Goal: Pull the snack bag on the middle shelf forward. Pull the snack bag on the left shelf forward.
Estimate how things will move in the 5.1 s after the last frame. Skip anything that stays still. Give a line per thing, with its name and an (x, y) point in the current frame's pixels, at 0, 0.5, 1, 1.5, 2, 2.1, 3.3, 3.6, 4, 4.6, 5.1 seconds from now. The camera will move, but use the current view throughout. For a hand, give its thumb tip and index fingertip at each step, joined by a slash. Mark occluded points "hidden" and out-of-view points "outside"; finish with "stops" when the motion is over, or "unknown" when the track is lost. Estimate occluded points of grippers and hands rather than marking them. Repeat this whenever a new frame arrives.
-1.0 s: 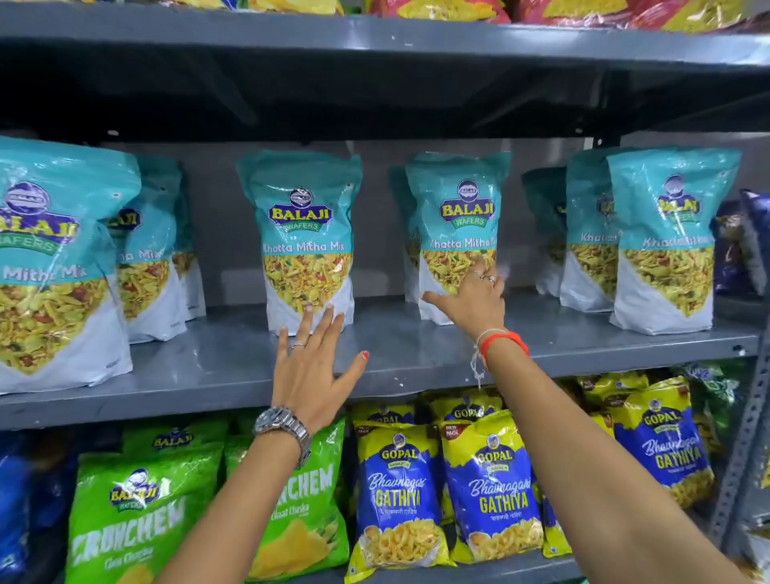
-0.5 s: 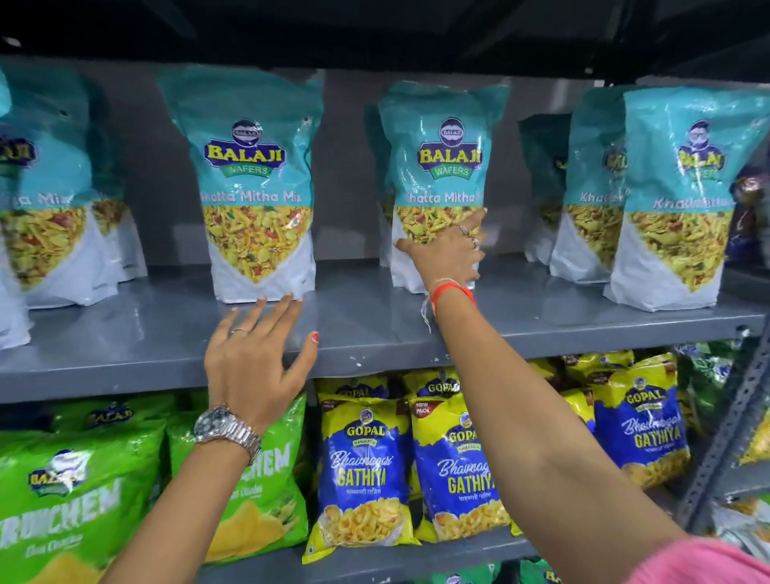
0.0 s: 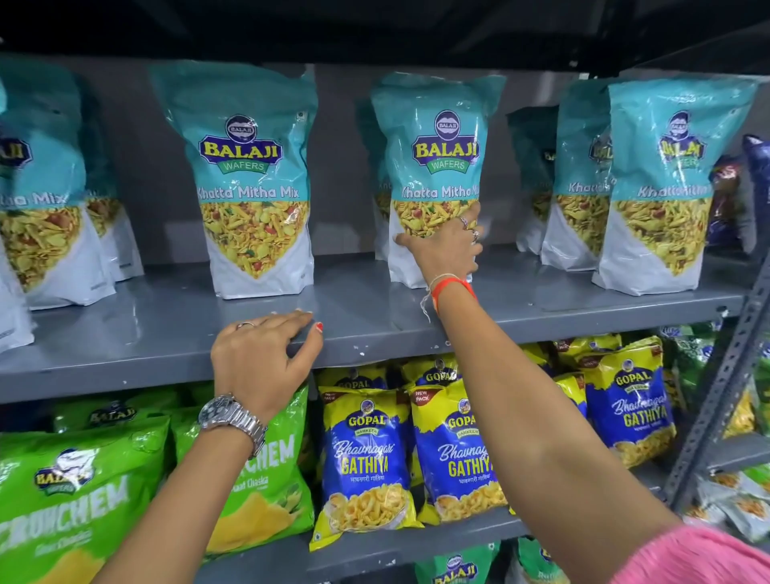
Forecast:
teal Balaji snack bag: (436, 181) (446, 181) (462, 181) (470, 179) (466, 179) (467, 180) (451, 185) stops
teal Balaji snack bag: (248, 183) (248, 183) (248, 183) (248, 183) (248, 183) (248, 183) (239, 180) (235, 180) (232, 181) (204, 181) (200, 189)
left hand: (316, 327)/(309, 326) (316, 328)/(308, 327) (318, 327)/(305, 325) (316, 325)/(304, 321) (315, 325)/(305, 322) (316, 326)/(305, 323) (102, 350)/(100, 343) (103, 355)/(106, 348) (102, 355)/(108, 347) (99, 356)/(104, 348) (95, 356)/(100, 351)
right hand: (393, 231)/(479, 206) (403, 241)/(498, 211) (412, 248)/(517, 215) (419, 252)/(532, 216) (415, 250)/(526, 214) (415, 249)/(526, 213) (191, 231)/(299, 213) (187, 236)/(298, 208) (185, 238)/(297, 209) (155, 266)/(298, 219) (148, 265)/(295, 220)

